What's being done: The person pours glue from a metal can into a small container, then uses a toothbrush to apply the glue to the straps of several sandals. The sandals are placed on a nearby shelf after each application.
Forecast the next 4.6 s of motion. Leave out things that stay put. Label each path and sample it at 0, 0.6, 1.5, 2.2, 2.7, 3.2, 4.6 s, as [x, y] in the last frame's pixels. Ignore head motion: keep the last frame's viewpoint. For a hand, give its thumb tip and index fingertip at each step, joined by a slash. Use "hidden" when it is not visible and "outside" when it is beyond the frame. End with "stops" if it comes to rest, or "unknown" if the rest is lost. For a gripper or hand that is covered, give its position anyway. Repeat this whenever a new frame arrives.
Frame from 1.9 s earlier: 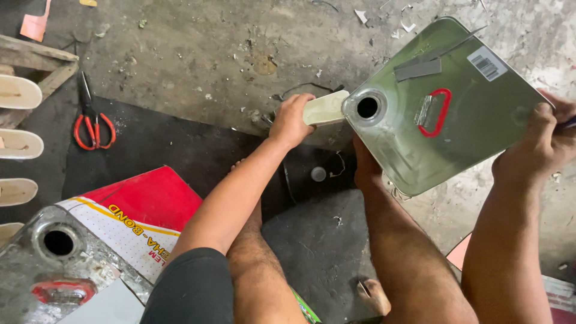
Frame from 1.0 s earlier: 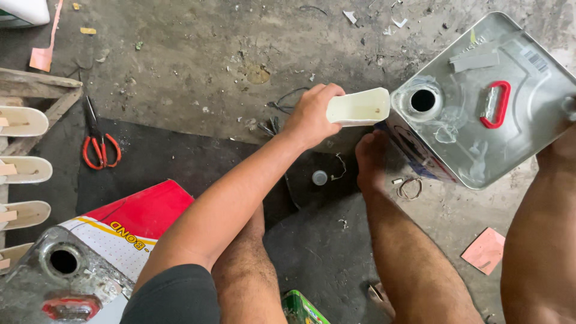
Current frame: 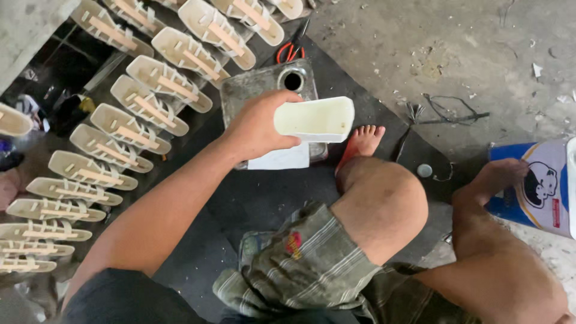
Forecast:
small white plastic container: [314, 120] [279, 145] [272, 140] stops
white and blue toothbrush: hidden hidden outside outside [550, 175] [517, 161] [559, 243]
left hand: [297, 142]/[301, 105] [267, 165]/[265, 123] [495, 207]/[494, 186] [490, 212]/[489, 187] [486, 214]/[482, 188] [482, 215]/[480, 190] [499, 203]/[502, 193]
right hand: [551, 255]/[558, 247] outside/[570, 321] outside outside [558, 165]/[550, 168] [524, 141]/[520, 136] [559, 251]/[554, 236]

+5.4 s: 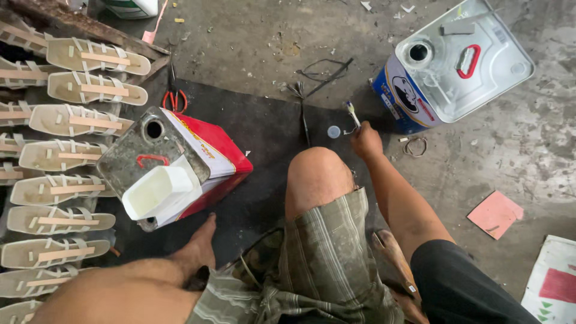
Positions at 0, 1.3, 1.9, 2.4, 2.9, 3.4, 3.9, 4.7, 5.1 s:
white and blue toothbrush: [355, 118] [419, 36] [318, 138] [269, 163] [203, 196] [236, 225] [231, 249] [165, 168] [174, 173]
small round can cap: [334, 131] [415, 48] [397, 54] [381, 59] stops
white strappy sandal: hidden hidden outside outside [144, 176] [165, 256] [174, 280] [125, 305] [118, 305]
left hand: [185, 214]/[186, 210] [202, 218]/[189, 223] [10, 191]/outside outside [173, 253]/[174, 245] [104, 318]/[102, 270] outside/[129, 264] [133, 322]/[101, 295] [136, 320]/[90, 307]
right hand: [349, 133]/[357, 126] [414, 57]/[423, 49] [290, 132]/[305, 134] [276, 153]/[289, 152] [201, 225]/[203, 209] [243, 272]/[245, 247] [238, 301]/[239, 265] [171, 166]/[168, 161] [187, 175]/[184, 167]

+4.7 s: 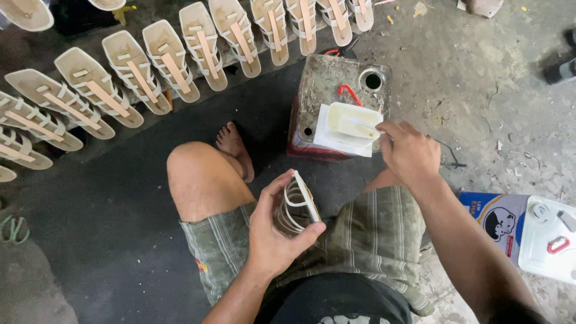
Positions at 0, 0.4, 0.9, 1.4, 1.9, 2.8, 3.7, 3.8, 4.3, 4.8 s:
white and blue toothbrush: [373, 131] [391, 145] [359, 216] [369, 215] [367, 227] [375, 258] [369, 126] [369, 127] [382, 196] [373, 219]
white strappy sandal: [301, 202] [305, 199] [331, 207] [333, 208] [338, 213] [347, 224] [335, 254] [336, 251] [344, 220] [352, 224]
left hand: [322, 226]/[290, 177] [325, 227]/[291, 181] [346, 248]/[330, 221] [350, 253]/[336, 225] [350, 258]/[339, 231] [355, 265]/[338, 214] [309, 225]/[323, 205] [310, 226]/[319, 203] [345, 260]/[331, 197] [357, 274]/[346, 217]
right hand: [384, 137]/[380, 130] [406, 159]/[402, 149] [370, 232]/[366, 218] [375, 222]/[379, 214] [377, 234]/[377, 224] [382, 256]/[384, 246] [383, 134]/[379, 128] [384, 133]/[381, 128] [387, 209]/[382, 193] [378, 228]/[377, 216]

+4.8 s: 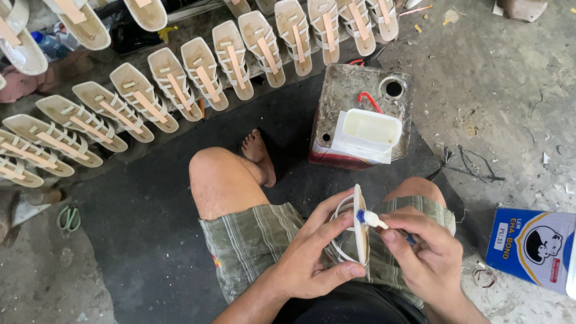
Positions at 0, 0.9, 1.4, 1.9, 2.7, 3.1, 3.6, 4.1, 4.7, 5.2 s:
white and blue toothbrush: [383, 225] [391, 216] [394, 230] [393, 232] [401, 229] [396, 239] [397, 256] [377, 229] [382, 255] [385, 131]
white strappy sandal: [358, 227] [363, 250] [358, 253] [360, 248] [364, 249] [360, 250] [354, 249] [347, 249] [338, 232] [335, 247]
left hand: [361, 276]/[350, 218] [357, 263]/[357, 202] [352, 248]/[354, 187] [342, 230]/[346, 181] [345, 232]/[349, 186] [339, 234]/[342, 185] [333, 238]/[335, 183] [305, 230]/[323, 185] [317, 239]/[310, 180] [311, 220]/[331, 201]
right hand: [389, 235]/[388, 222] [398, 219]/[402, 211] [401, 229]/[407, 221] [399, 229]/[407, 221] [412, 227]/[417, 217] [407, 235]/[412, 226] [409, 247]/[413, 235] [391, 236]/[390, 226] [397, 260]/[387, 245] [400, 135]/[397, 132]

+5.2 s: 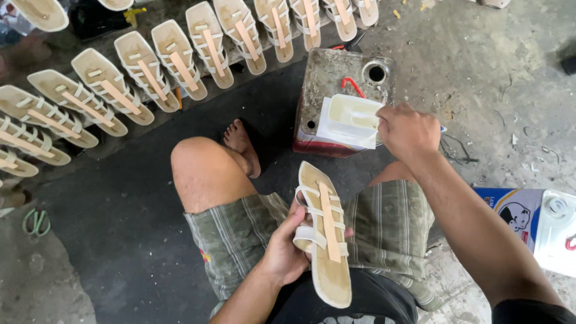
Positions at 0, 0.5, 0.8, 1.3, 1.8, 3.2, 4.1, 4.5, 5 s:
white and blue toothbrush: [369, 116] [384, 185] [367, 211] [375, 221] [376, 230] [387, 253] [391, 263] [414, 286] [401, 142]
white strappy sandal: [324, 232] [335, 224] [343, 227] [342, 223] [338, 222] [329, 216] [324, 214] [330, 192] [331, 172]
left hand: [300, 207]/[319, 188] [319, 213]/[302, 166] [332, 224]/[315, 170] [331, 222]/[310, 168] [327, 222]/[303, 166] [339, 252]/[287, 164] [332, 240]/[277, 159] [324, 198]/[288, 151] [339, 201]/[305, 155]
right hand: [383, 120]/[381, 116] [391, 191]/[385, 181] [380, 216]/[378, 205] [391, 222]/[388, 211] [386, 230]/[386, 220] [405, 252]/[404, 240] [406, 265]/[403, 251] [380, 250]/[400, 243] [396, 153]/[403, 141]

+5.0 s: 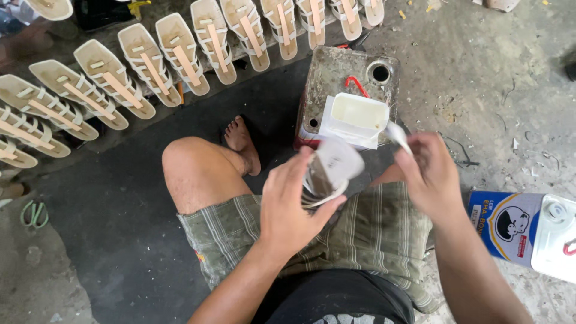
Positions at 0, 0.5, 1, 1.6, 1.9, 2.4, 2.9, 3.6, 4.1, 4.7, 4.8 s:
white and blue toothbrush: [403, 142] [377, 120] [359, 223] [365, 229] [366, 228] [373, 200] [381, 202] [381, 210] [387, 210] [388, 241] [412, 242]
white strappy sandal: [331, 171] [312, 171] [333, 182] [328, 174] [333, 182] [354, 212] [354, 232] [356, 232] [356, 230] [353, 231] [350, 232]
left hand: [339, 200]/[306, 153] [319, 200]/[300, 163] [329, 216]/[327, 218] [329, 206]/[329, 201] [332, 210]/[323, 183] [348, 242]/[342, 185] [346, 247]/[339, 173] [343, 233]/[338, 162] [343, 227]/[336, 159] [340, 227]/[328, 159] [328, 216]/[323, 159]
right hand: [398, 154]/[406, 141] [393, 129]/[392, 121] [377, 231]/[369, 218] [375, 235]/[375, 225] [377, 232]/[375, 222] [379, 209]/[379, 197] [391, 205]/[395, 196] [394, 210]/[397, 201] [403, 211]/[408, 202] [407, 234]/[409, 222] [423, 230]/[418, 218]

